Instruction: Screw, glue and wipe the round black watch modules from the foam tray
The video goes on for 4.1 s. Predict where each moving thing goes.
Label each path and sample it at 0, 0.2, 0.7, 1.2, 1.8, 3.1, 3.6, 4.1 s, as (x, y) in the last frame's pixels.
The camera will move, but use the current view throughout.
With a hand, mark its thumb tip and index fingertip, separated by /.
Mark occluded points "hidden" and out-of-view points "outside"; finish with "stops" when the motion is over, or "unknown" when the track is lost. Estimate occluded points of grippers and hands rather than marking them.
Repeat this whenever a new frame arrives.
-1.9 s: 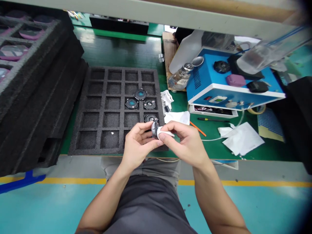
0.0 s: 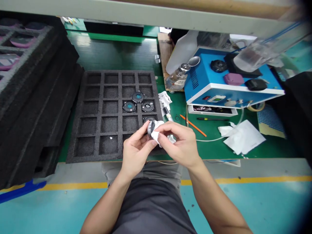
round black watch module: (152, 129) (154, 130) (158, 133) (159, 135) (159, 136) (158, 137) (157, 133) (158, 133)
larger white cleaning cloth: (158, 131) (161, 133) (163, 134) (164, 136) (163, 133) (170, 136) (163, 131) (164, 130)
left hand: (159, 141)/(151, 120) (162, 141)/(153, 121) (164, 144)/(157, 125) (164, 146)/(157, 127) (170, 152)/(159, 129) (169, 153)/(159, 126) (163, 144)/(157, 124) (158, 144)/(158, 125)
right hand: (157, 134)/(155, 135) (156, 129)/(159, 131) (160, 133)/(165, 136) (162, 136)/(167, 138) (162, 145)/(169, 146) (170, 136)/(173, 137) (159, 138)/(162, 134) (160, 138)/(164, 139)

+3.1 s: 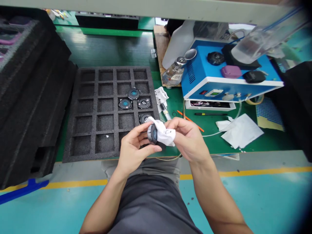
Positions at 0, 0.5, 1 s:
larger white cleaning cloth: (164, 133) (156, 129) (158, 127)
left hand: (164, 150)/(153, 123) (158, 141)/(152, 121) (154, 142)/(153, 122)
right hand: (164, 133)/(167, 134) (153, 135)/(157, 132) (154, 135)/(158, 136)

